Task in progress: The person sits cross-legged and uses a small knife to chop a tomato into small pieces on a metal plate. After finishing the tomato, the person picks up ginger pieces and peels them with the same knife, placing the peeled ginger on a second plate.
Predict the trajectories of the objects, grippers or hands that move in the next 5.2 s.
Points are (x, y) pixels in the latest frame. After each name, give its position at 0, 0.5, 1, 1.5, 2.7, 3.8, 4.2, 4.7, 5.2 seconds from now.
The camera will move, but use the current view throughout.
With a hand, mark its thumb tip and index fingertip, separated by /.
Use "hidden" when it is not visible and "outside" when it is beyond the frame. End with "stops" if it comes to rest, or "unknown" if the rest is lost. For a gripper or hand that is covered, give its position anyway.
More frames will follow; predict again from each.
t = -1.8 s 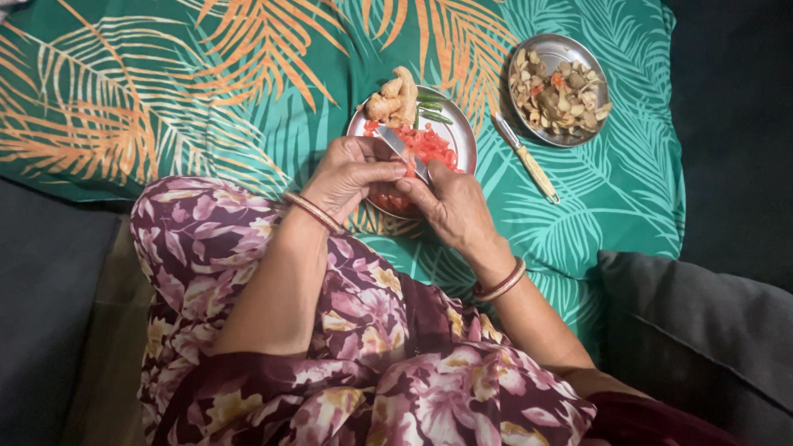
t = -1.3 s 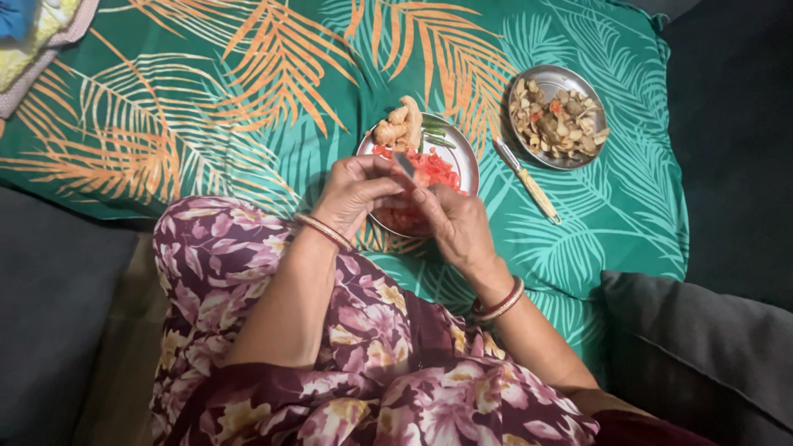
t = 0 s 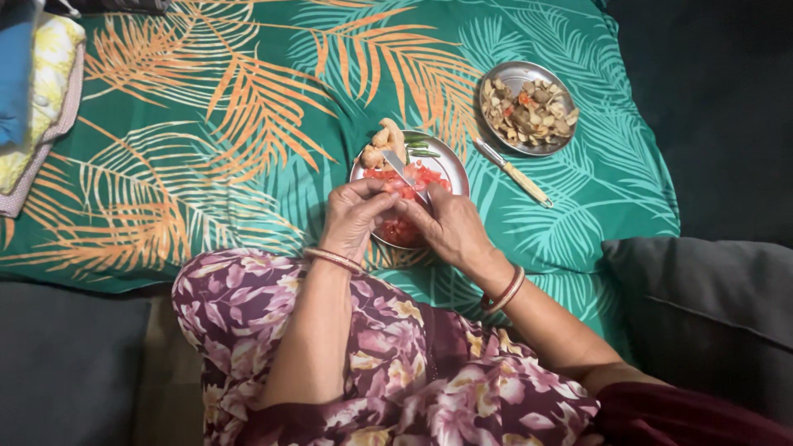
small knife with steel blade: (406, 177) (395, 183) (405, 180) (411, 178) (399, 192) (426, 168) (433, 169) (426, 177) (395, 170)
left hand: (392, 195)/(393, 189) (392, 196)/(391, 192) (395, 201)/(396, 194) (391, 202)/(391, 193) (394, 206)/(392, 200) (398, 176)/(398, 168) (406, 161)/(412, 146) (350, 180)/(345, 163) (348, 194)/(332, 171)
right hand: (402, 204)/(430, 207) (410, 198)/(420, 216) (418, 201)/(416, 218) (413, 204)/(419, 209) (409, 214)/(428, 222) (442, 175)/(465, 201) (439, 184)/(467, 188) (439, 186)/(469, 201) (395, 201)/(423, 190)

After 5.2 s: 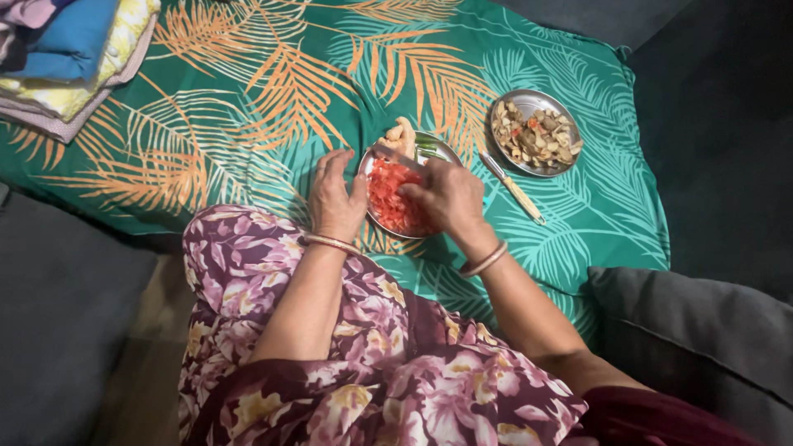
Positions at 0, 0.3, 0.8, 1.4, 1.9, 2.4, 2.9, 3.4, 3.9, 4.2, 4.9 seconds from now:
small knife with steel blade: (406, 162) (448, 162) (455, 180) (455, 182) (429, 167) (411, 172) (428, 169) (454, 180) (469, 163) (469, 186) (522, 211)
steel plate of chopped tomato and green chillies: (410, 185) (410, 185) (410, 185) (410, 185) (410, 185) (410, 185) (410, 185) (410, 185) (410, 185) (403, 187) (325, 168)
left hand: (360, 176)/(350, 153) (361, 179)/(353, 155) (378, 188)/(384, 157) (391, 181)/(388, 176) (406, 174)/(407, 177) (406, 186)/(412, 178) (402, 170)/(402, 169) (413, 180)/(409, 168) (441, 199)/(444, 168) (376, 136)/(354, 83) (335, 160)/(300, 120)
right hand: (401, 190)/(429, 186) (465, 160)/(465, 184) (469, 200)/(464, 186) (458, 203)/(462, 203) (424, 188)/(432, 191) (420, 190)/(434, 204) (444, 173)/(445, 188) (451, 184)/(461, 186) (465, 181)/(473, 176) (456, 190)/(461, 191) (464, 159)/(463, 175)

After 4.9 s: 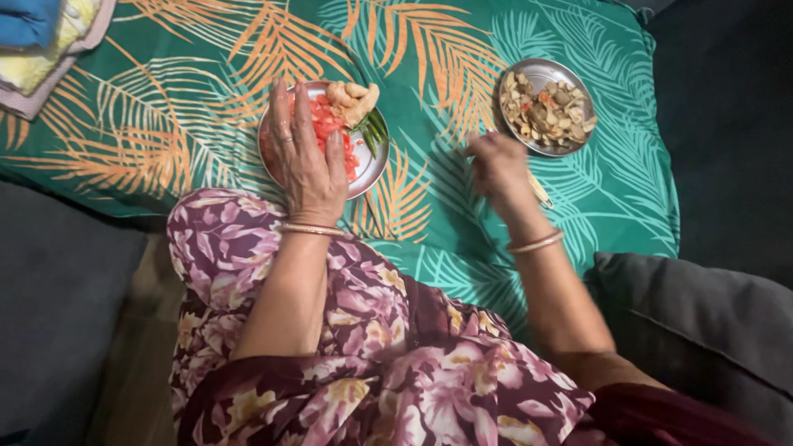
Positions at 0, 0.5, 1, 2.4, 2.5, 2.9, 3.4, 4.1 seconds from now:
small knife with steel blade: (528, 190) (562, 207) (568, 193) (426, 125) (444, 143) (450, 162) (447, 187) (445, 182)
steel plate of vegetable peels: (545, 108) (545, 108) (555, 115) (445, 184) stops
small ginger piece: hidden hidden hidden hidden hidden (406, 190) (405, 207) (388, 215)
long ginger piece: (362, 105) (362, 105) (362, 105) (355, 76) (383, 70) (410, 182) (411, 206) (396, 206)
round ginger knob: (338, 93) (338, 93) (338, 93) (346, 54) (376, 44) (406, 164) (399, 186) (417, 216)
left hand: (336, 132)/(298, 86) (342, 135)/(304, 92) (351, 140)/(319, 97) (341, 138)/(305, 95) (347, 144)/(320, 101) (394, 178)/(404, 174) (399, 193)/(407, 195) (389, 178)/(385, 226)
right hand: (472, 133)/(471, 151) (586, 149)/(580, 156) (573, 150)/(569, 152) (379, 66)/(386, 72) (413, 68)/(417, 84) (423, 199)/(429, 198) (412, 205)/(431, 190) (418, 216)/(413, 204)

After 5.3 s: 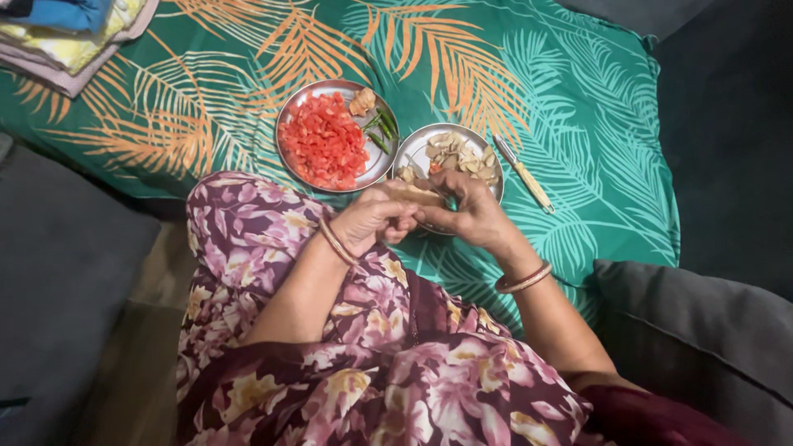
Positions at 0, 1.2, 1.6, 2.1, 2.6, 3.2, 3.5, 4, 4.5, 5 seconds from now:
small knife with steel blade: (428, 198) (479, 172) (461, 201) (443, 215) (444, 218) (447, 213) (443, 210) (443, 217) (447, 208) (450, 203)
small ginger piece: (399, 190) (459, 186) (462, 212) (457, 207) (456, 209) (457, 202) (455, 206) stops
long ginger piece: (419, 195) (410, 147) stops
left hand: (413, 207)/(430, 200) (447, 187)/(452, 168) (450, 210)/(461, 201) (448, 209)/(456, 198) (446, 210)/(457, 199) (441, 204)/(453, 190) (443, 208)/(452, 197) stops
right hand: (419, 215)/(417, 189) (488, 188)/(489, 194) (455, 223)/(486, 216) (450, 224)/(475, 215) (451, 224)/(474, 216) (453, 215)/(470, 208) (451, 222)/(474, 216) (452, 221)/(474, 215) (447, 222)/(470, 212) (450, 222)/(480, 215)

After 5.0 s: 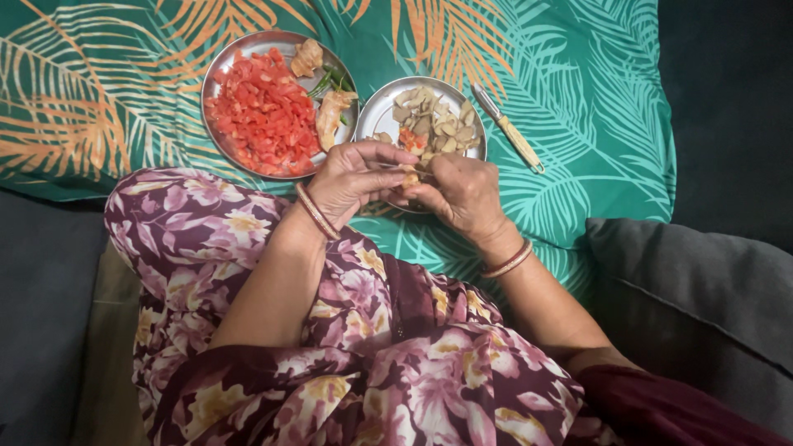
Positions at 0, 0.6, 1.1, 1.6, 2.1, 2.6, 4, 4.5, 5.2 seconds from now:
small knife with steel blade: (404, 170) (397, 184) (398, 185) (444, 132) (413, 134) (424, 143) (392, 188) (389, 182) (392, 190)
small ginger piece: (409, 176) (409, 171) (410, 174) (394, 150) (396, 157) (401, 165) (407, 173) stops
left hand: (399, 176)/(409, 161) (395, 170)/(406, 156) (395, 172)/(404, 162) (375, 160)/(386, 140) (382, 163)/(392, 145) (389, 170)/(399, 148) (396, 174)/(406, 160) stops
right hand: (406, 192)/(440, 180) (408, 186)/(434, 184) (406, 189)/(437, 187) (443, 155)/(456, 152) (411, 169)/(422, 162) (429, 165)/(436, 168) (403, 193)/(430, 186) stops

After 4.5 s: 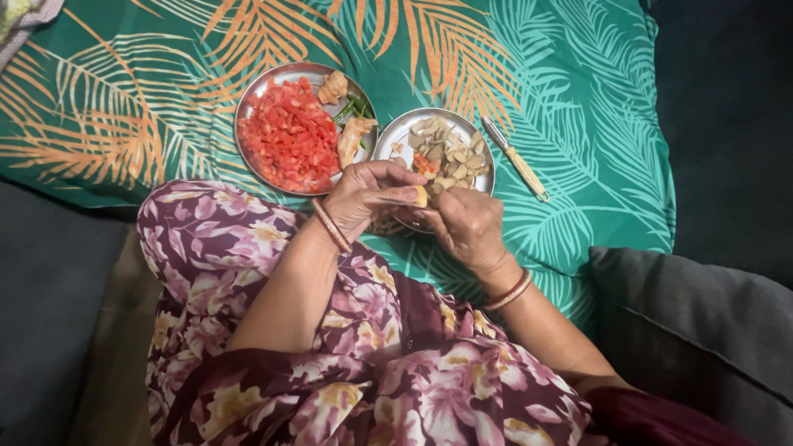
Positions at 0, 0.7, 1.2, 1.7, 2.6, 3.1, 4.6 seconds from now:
small knife with steel blade: (403, 203) (405, 210) (409, 210) (455, 169) (398, 151) (344, 48) (329, 14)
small ginger piece: (420, 196) (421, 199) (419, 200) (410, 187) (394, 174) hidden hidden
left hand: (410, 194)/(419, 181) (410, 195)/(420, 186) (410, 194)/(413, 188) (399, 173)/(403, 171) (384, 167)/(380, 161) (384, 156)/(382, 158) (389, 160)/(387, 161)
right hand: (420, 209)/(438, 208) (417, 211)/(437, 207) (416, 212)/(436, 214) (448, 179)/(464, 181) (392, 196)/(399, 176) (346, 96)/(363, 73) (321, 74)/(331, 57)

